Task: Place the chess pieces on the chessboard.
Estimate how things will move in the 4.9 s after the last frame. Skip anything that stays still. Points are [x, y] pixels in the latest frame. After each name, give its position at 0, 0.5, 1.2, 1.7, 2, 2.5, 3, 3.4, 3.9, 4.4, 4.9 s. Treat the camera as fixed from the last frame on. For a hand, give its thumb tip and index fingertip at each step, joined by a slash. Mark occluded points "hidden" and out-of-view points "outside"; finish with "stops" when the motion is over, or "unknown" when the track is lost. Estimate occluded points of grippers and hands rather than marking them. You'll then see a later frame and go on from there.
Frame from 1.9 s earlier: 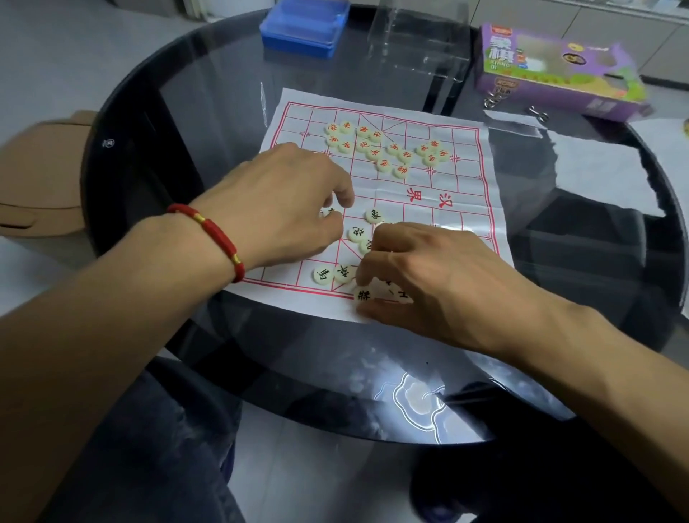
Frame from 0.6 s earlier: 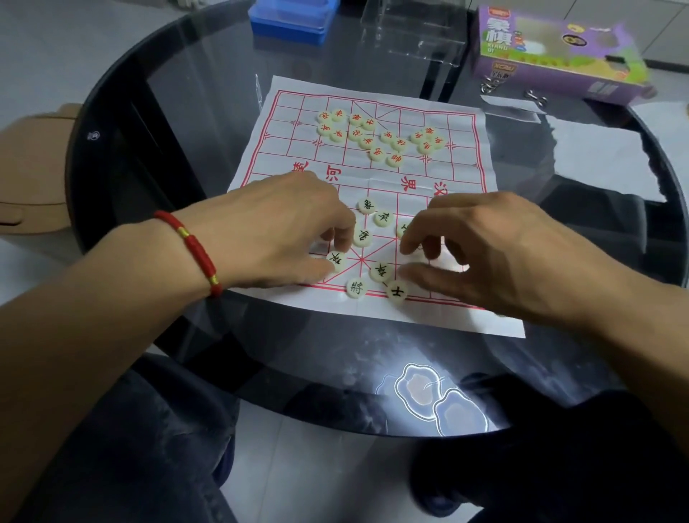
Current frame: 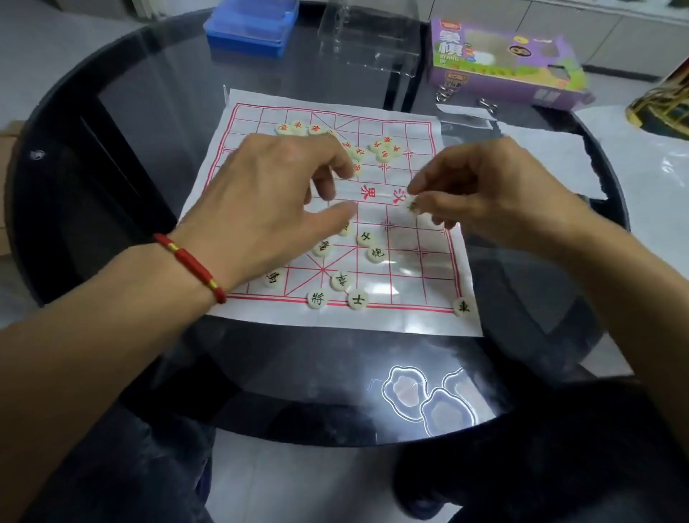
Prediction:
black soldier piece (卒): [416, 205] [446, 229] [444, 229] hidden hidden hidden hidden hidden hidden hidden hidden
black cannon piece (炮): [377, 253] [377, 253] [377, 253] [377, 253] [378, 253] [418, 247] [419, 249] hidden hidden hidden hidden
black advisor piece (士): [366, 237] [366, 237] [366, 237] [366, 237] [366, 237] [366, 237] [366, 237] [366, 237] [344, 227] [269, 247] [258, 277]
black horse piece (馬): [274, 277] [274, 277] [274, 277] [274, 277] [274, 277] [274, 277] [274, 277] [274, 277] [274, 277] [274, 277] [298, 241]
left hand: [361, 201]/[353, 172] [329, 206]/[335, 186] [326, 205]/[332, 185] [322, 201]/[330, 188] [320, 201]/[328, 188] [320, 202]/[329, 186] [319, 203]/[327, 186] [315, 199]/[323, 189] [348, 226]/[349, 196] [272, 257]/[281, 230] [254, 283]/[264, 262]
right hand: [416, 205]/[410, 198] [449, 218]/[435, 210] [443, 234]/[438, 216] [383, 259]/[381, 238] [375, 255]/[376, 240] [412, 254]/[410, 230] [418, 254]/[406, 232] [377, 244]/[372, 219] [350, 241]/[331, 220] [297, 254]/[285, 235] [296, 248]/[280, 233]

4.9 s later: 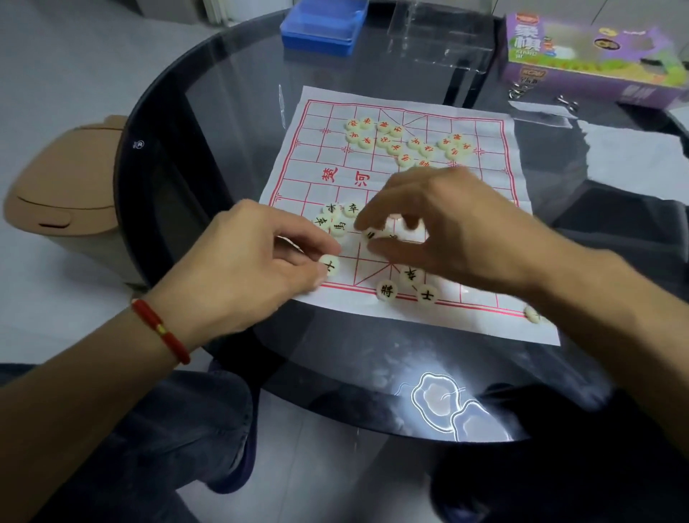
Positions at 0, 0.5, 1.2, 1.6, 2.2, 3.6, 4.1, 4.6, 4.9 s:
black advisor piece (士): [328, 265] [351, 288] [351, 287] [351, 285] [350, 283] hidden hidden hidden hidden
black horse piece (馬): [371, 233] [458, 247] [502, 306] stops
black elephant piece (象): [392, 241] [392, 241] [392, 241] [392, 241] [392, 241] [453, 261] [455, 302] [461, 300] [461, 300]
left hand: [328, 270]/[339, 250] [359, 281]/[362, 271] [352, 300]/[366, 261] [353, 297]/[363, 270] [354, 296]/[361, 269] [460, 248]/[473, 247] [479, 286]/[488, 288] [467, 310]/[495, 272] [467, 313]/[495, 266]
right hand: [371, 239]/[354, 224] [463, 262]/[441, 240] [512, 329]/[487, 297] [510, 323]/[495, 303] [508, 316]/[497, 293] [486, 228]/[493, 238] [543, 226]/[549, 248] [534, 225]/[544, 250] [529, 233]/[539, 254]

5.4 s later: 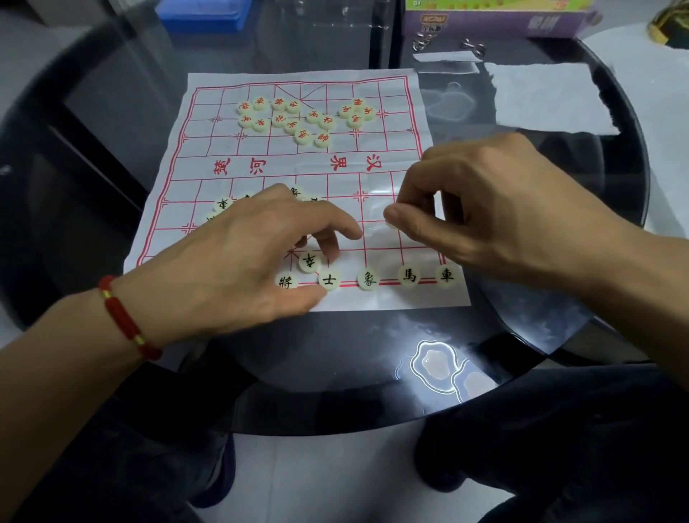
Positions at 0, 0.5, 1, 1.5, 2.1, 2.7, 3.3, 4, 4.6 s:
black soldier piece (卒): [309, 262] [308, 261] [344, 232] [351, 200] [357, 196] [360, 193] hidden hidden hidden
black soldier piece (卒): [310, 204] [310, 204] [310, 204] [310, 204] [310, 204] [310, 204] [310, 204] [299, 187] [297, 193]
left hand: [331, 290]/[361, 232] [238, 208]/[267, 199] [218, 214]/[239, 208] [193, 226]/[213, 231] [203, 232]/[222, 224] [206, 233]/[223, 221] [207, 233]/[222, 225] stops
right hand: [390, 207]/[417, 227] [311, 243]/[288, 241] [342, 218]/[338, 210] [354, 204]/[334, 190] [378, 169]/[358, 162] [365, 194]/[352, 177] [307, 206]/[296, 178] [289, 187]/[276, 165] [301, 193]/[292, 176]

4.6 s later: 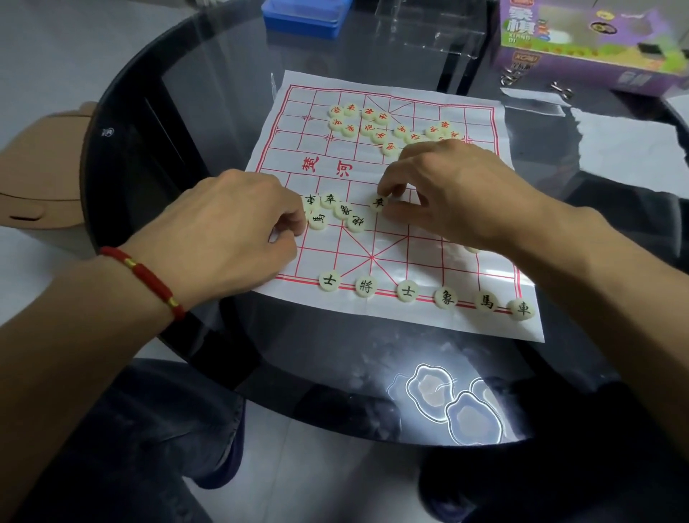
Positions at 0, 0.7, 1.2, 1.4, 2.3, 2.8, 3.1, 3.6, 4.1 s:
black cannon piece (炮): [356, 222] [357, 218] [276, 227] [249, 248] [272, 217] stops
black soldier piece (卒): hidden hidden [298, 214] [298, 214] [298, 214] [298, 214] [298, 213] [251, 184] [254, 187]
left hand: [296, 225]/[305, 222] [286, 216]/[299, 218] [279, 235]/[292, 208] [250, 252]/[262, 234] [279, 214]/[272, 191] [278, 202]/[273, 179] [307, 203]/[300, 175] [263, 180]/[242, 174] [258, 184]/[261, 164]
right hand: [386, 202]/[378, 184] [352, 222]/[351, 200] [326, 227]/[309, 200] [353, 215]/[333, 200] [352, 211]/[334, 207] [351, 204]/[335, 190] [367, 192]/[351, 181] [354, 190]/[335, 177] [329, 184]/[318, 175]

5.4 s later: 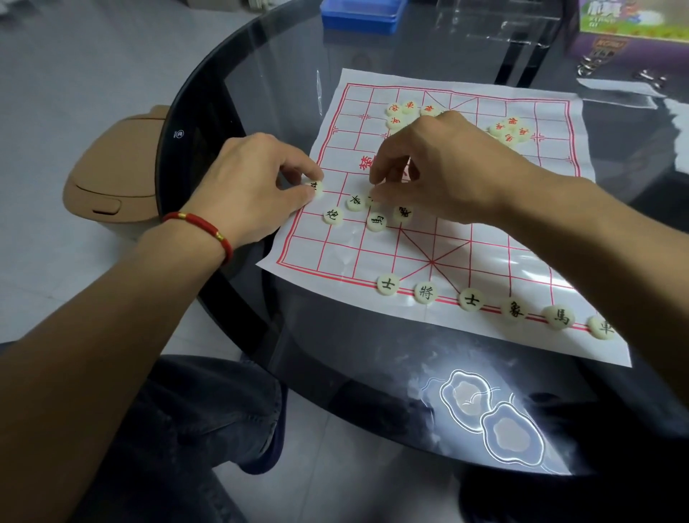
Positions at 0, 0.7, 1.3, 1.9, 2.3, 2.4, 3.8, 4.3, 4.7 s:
black elephant piece (象): [403, 212] [403, 212] hidden hidden hidden hidden [400, 213] [346, 277] [346, 279]
black chariot piece (車): [356, 202] [353, 177] [283, 232] [278, 263] [275, 262] [274, 263] [278, 273] stops
black horse piece (馬): [377, 221] [377, 221] [377, 221] [377, 221] [377, 223] [365, 232] [313, 281] stops
left hand: [317, 183]/[319, 164] [304, 174]/[310, 157] [295, 229]/[303, 213] [298, 275]/[296, 241] [288, 274]/[297, 246] [288, 273]/[296, 244] [282, 277]/[302, 232] [281, 267]/[300, 232] [281, 268]/[300, 235]
right hand: [374, 181]/[367, 170] [353, 171]/[344, 161] [346, 192]/[334, 178] [397, 206]/[381, 193] [388, 227]/[371, 208] [366, 235]/[363, 216] [409, 221]/[387, 196] [339, 288]/[345, 266] [336, 283]/[347, 262]

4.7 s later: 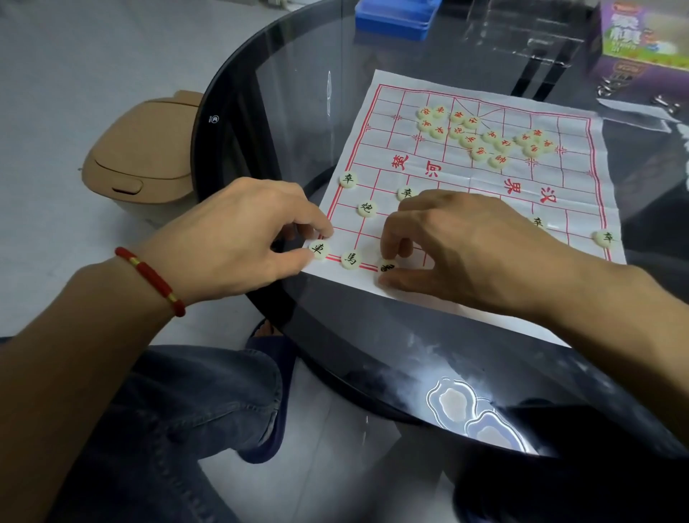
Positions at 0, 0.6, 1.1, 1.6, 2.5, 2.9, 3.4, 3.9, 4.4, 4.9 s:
black elephant piece (象): [388, 267] [397, 281] stops
pale chess piece with red character: [548, 146] [548, 146] [548, 146] [548, 146] [549, 149] [562, 151] [595, 170] [585, 171] stops
pale chess piece with red character: [532, 150] [532, 150] [532, 150] [532, 150] [532, 150] [532, 150] [532, 150] [532, 150] [532, 152] [569, 124]
left hand: [319, 254]/[337, 224] [307, 225]/[327, 215] [369, 123]/[386, 120] [368, 149]/[376, 137] [365, 103]/[378, 101] stops
right hand: [376, 271]/[385, 252] [411, 241]/[409, 219] [598, 165]/[575, 163] [590, 179]/[561, 178] [554, 151]/[550, 139] [561, 157]/[559, 138] [597, 183]/[583, 161] [588, 179]/[576, 162] [538, 163]/[524, 144] [565, 131]/[559, 117]

